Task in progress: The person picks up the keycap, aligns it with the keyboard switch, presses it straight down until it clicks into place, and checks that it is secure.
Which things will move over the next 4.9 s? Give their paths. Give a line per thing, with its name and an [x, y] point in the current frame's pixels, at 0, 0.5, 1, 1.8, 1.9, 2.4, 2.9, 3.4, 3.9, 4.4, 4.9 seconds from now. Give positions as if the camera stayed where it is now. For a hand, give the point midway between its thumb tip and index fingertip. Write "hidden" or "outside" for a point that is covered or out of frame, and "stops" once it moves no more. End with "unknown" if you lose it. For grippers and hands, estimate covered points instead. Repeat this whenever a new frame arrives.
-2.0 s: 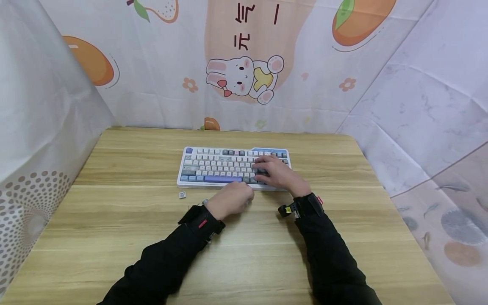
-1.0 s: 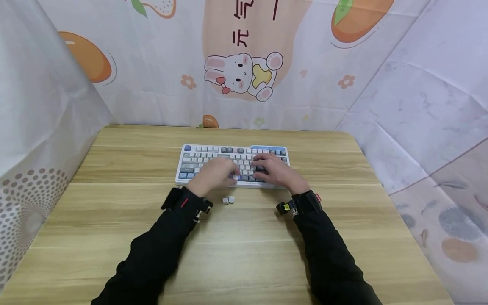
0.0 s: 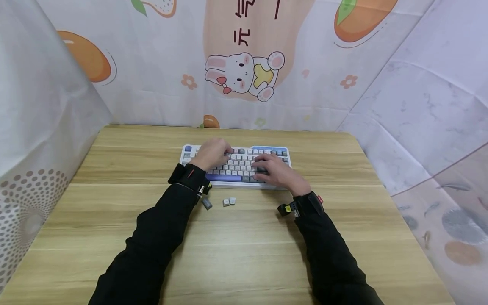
left hand: [234, 155] [234, 157] [232, 159] [230, 158] [230, 158] [232, 157] [232, 163] [236, 180] [235, 199] [234, 205] [233, 204]

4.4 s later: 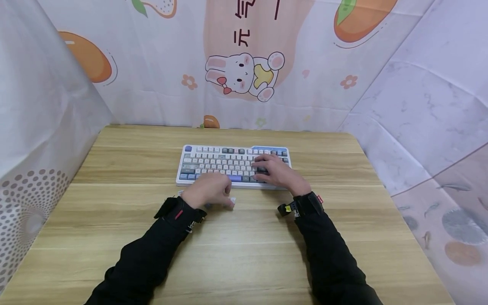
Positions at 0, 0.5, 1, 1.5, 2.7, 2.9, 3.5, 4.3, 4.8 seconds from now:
white keycap: [227, 200] [228, 198] [226, 196] [225, 196] [220, 157] [220, 157] hidden hidden hidden
left hand: [233, 205] [233, 203] [229, 201] [229, 201] [229, 158] stops

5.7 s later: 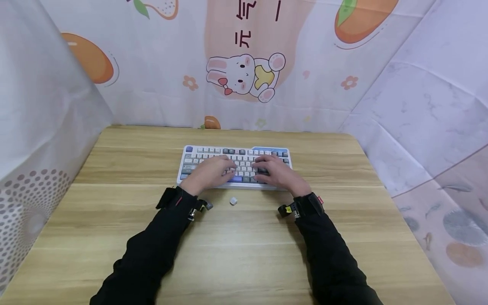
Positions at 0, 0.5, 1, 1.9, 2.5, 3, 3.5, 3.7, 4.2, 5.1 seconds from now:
white keycap: [233, 201] [233, 201] [234, 200] [227, 196] [222, 194] [222, 194] [221, 194] [221, 193] [213, 182] [188, 151]
left hand: [239, 172] [238, 193] [241, 206] [230, 199] [227, 199] [228, 200] [223, 198] [223, 198] [221, 188] [196, 151]

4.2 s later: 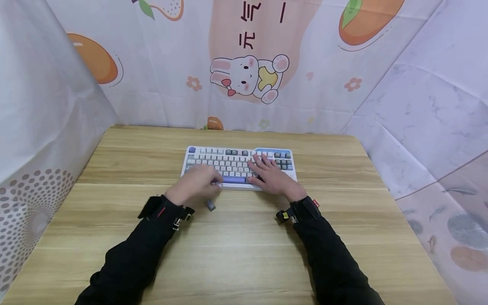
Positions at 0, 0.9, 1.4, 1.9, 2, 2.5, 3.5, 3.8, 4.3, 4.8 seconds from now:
white keycap: [216, 183] [191, 152] [189, 155] [191, 156] [191, 156] [190, 156] [190, 156] hidden hidden hidden
left hand: [224, 188] [199, 152] [195, 154] stops

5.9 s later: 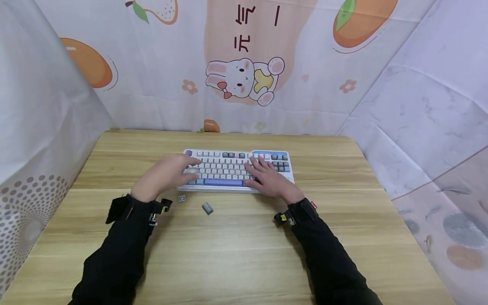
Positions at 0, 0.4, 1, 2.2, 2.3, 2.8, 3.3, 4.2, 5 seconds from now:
wide gray keycap: [207, 208] [207, 208] [208, 208] [205, 195] [203, 193] [192, 169] [186, 164] stops
left hand: [203, 172] [215, 200] [212, 213] [212, 204] [211, 201] [203, 174] [192, 166] stops

